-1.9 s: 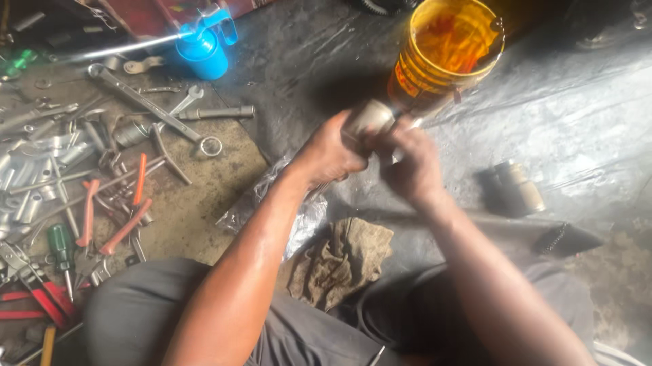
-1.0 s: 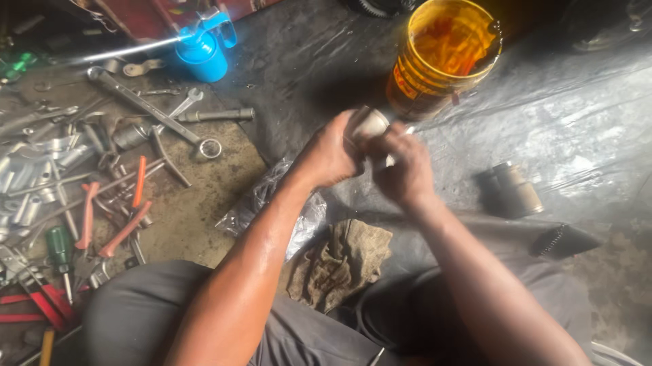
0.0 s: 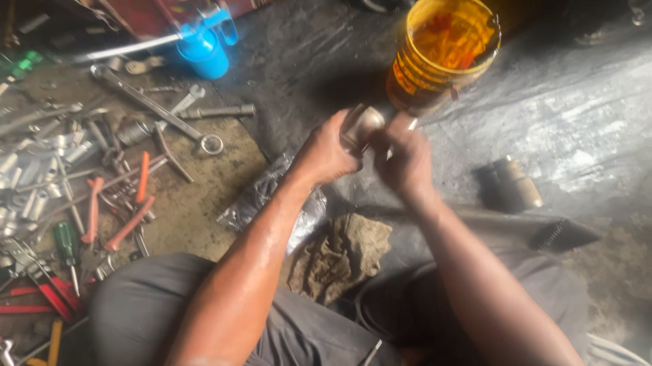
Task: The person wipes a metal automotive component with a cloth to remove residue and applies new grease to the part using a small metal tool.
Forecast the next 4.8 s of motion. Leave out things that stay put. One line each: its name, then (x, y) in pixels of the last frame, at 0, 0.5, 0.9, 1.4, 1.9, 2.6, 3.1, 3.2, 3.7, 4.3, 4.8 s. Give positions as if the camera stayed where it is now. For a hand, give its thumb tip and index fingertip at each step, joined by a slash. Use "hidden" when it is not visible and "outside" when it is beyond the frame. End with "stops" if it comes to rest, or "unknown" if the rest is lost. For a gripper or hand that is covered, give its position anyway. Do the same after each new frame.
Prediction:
shiny metal cylindrical sleeve: (363, 126) (360, 122) (360, 120) (355, 121) (354, 119) (357, 133) (354, 145) (361, 134) (358, 133) (348, 130) (347, 130)
left hand: (366, 152)/(362, 107) (361, 160)/(362, 111) (362, 155)/(365, 110) (356, 159)/(361, 110) (354, 161)/(355, 110) (346, 169)/(356, 121) (348, 175)/(363, 137) (347, 166)/(355, 119) stops
right hand: (381, 139)/(372, 139) (386, 126)/(371, 112) (375, 148)/(362, 131) (372, 155)/(354, 139) (369, 146)/(350, 138) (379, 117)/(369, 106) (368, 142)/(358, 121) (365, 157)/(349, 128) (381, 133)/(369, 118) (365, 158)/(347, 144) (371, 150)/(347, 129)

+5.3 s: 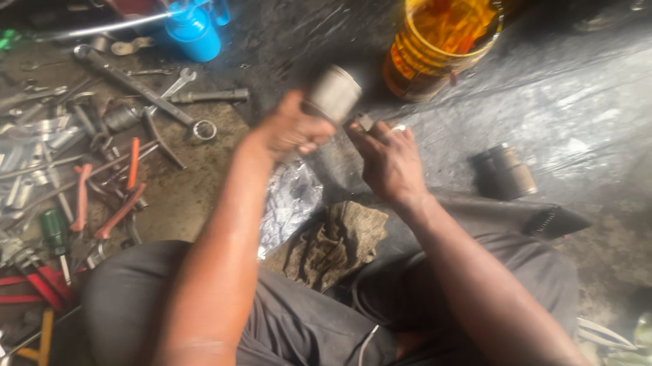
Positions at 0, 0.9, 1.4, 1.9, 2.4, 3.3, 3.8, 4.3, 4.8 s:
shiny metal cylindrical sleeve: (332, 96) (361, 116) (333, 97) (373, 100) (378, 99) (376, 103) (358, 81) (383, 100) (360, 96)
dirty brown rag: (337, 243) (337, 243) (337, 243) (392, 95) (443, 95) (408, 102) (341, 251) stops
small gray abrasive piece: (364, 122) (381, 143) (394, 159) stops
left hand: (334, 135)/(342, 101) (359, 149)/(352, 98) (332, 132)/(312, 74) (383, 123)/(369, 67) (384, 133)/(372, 72) (397, 135)/(375, 72) (361, 117)/(344, 74) (382, 138)/(355, 75) (363, 129)/(346, 95)
right hand: (375, 150)/(354, 127) (376, 121)/(369, 112) (362, 194)/(367, 189) (392, 118)/(425, 75) (446, 85)/(435, 76) (404, 100)/(400, 92) (374, 172)/(374, 148) (390, 106)/(381, 96) (386, 162)/(395, 157)

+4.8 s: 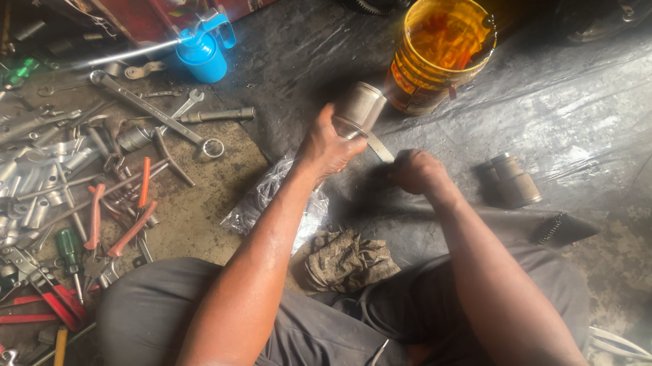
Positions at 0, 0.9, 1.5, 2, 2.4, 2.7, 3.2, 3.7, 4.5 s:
shiny metal cylindrical sleeve: (359, 110) (371, 123) (367, 126) (366, 128) (356, 121) (361, 128) (361, 127) (357, 121) (361, 124)
left hand: (363, 141)/(345, 110) (363, 152)/(359, 114) (359, 148)/(355, 118) (352, 150)/(350, 118) (355, 145)/(344, 114) (352, 150)/(343, 117) (352, 144)/(345, 116) (352, 147)/(347, 115) (357, 152)/(350, 119)
right hand: (387, 172)/(396, 166) (388, 128)/(390, 124) (376, 128)/(375, 130) (385, 129)/(375, 125) (374, 134)/(365, 127) (378, 125)/(373, 118) (380, 137)/(362, 133) (370, 133)/(360, 120) (382, 128)/(369, 123)

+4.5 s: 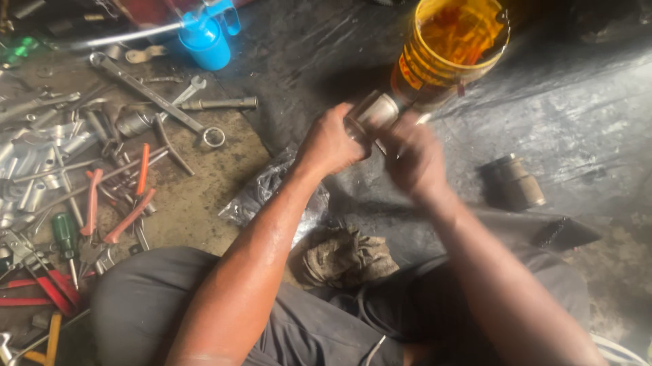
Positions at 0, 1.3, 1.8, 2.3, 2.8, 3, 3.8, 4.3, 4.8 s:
shiny metal cylindrical sleeve: (371, 116) (371, 118) (368, 116) (361, 119) (361, 129) (363, 131) (355, 149) (345, 145) (344, 147)
small gray abrasive piece: hidden hidden (410, 92) (379, 107) (365, 117) (369, 114) (399, 147) hidden hidden
left hand: (365, 144)/(359, 110) (364, 145)/(358, 114) (363, 147)/(353, 110) (354, 146)/(349, 113) (349, 157)/(347, 120) (350, 157)/(343, 126) (331, 158)/(343, 130) (333, 153)/(343, 129) (338, 156)/(345, 134)
right hand: (392, 121)/(380, 116) (387, 115)/(380, 108) (415, 100)/(430, 75) (383, 130)/(382, 112) (369, 183)/(368, 118) (371, 176)/(368, 114) (401, 145)/(394, 121) (352, 130)/(365, 137) (348, 135)/(362, 140)

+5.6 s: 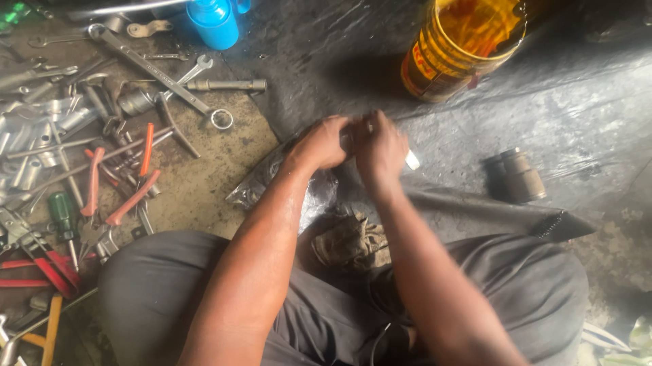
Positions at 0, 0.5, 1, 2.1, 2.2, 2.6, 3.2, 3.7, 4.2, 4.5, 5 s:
shiny metal cylindrical sleeve: (354, 135) (363, 139) (364, 138) (362, 139) (366, 140) (366, 138) (348, 135) (360, 139) (365, 133) (363, 132) (371, 133)
left hand: (350, 147)/(353, 122) (343, 147)/(350, 123) (348, 151)/(352, 130) (347, 150)/(355, 123) (349, 150)/(355, 120) (346, 148)/(352, 121) (350, 143)/(351, 131) (346, 149)/(349, 128) (347, 155)/(352, 124) (352, 151)/(351, 117) (364, 153)/(359, 115)
right hand: (356, 118)/(364, 122) (364, 135)/(368, 141) (380, 126)/(377, 129) (378, 132)/(375, 127) (370, 149)/(363, 144) (363, 149)/(359, 145) (357, 127)/(353, 119) (358, 144)/(349, 141) (392, 123)/(381, 125) (411, 129)/(410, 129) (369, 137)/(372, 128)

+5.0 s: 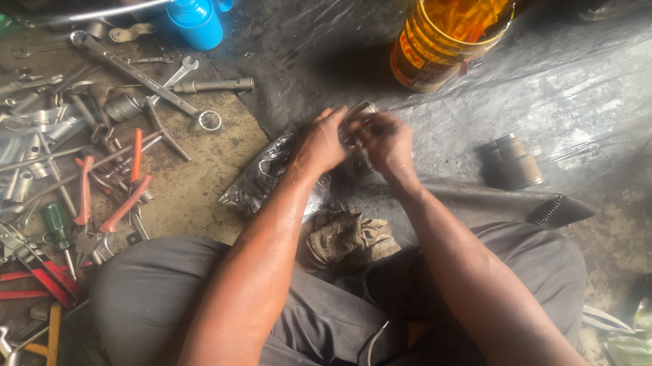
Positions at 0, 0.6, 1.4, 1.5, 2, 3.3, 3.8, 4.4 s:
right hand: (356, 125)/(359, 116) (358, 110)/(365, 112) (363, 108)/(370, 114) (358, 111)/(367, 112) (366, 103)/(371, 109) (366, 106)/(376, 114) (364, 109)/(377, 115) (363, 112)/(371, 118)

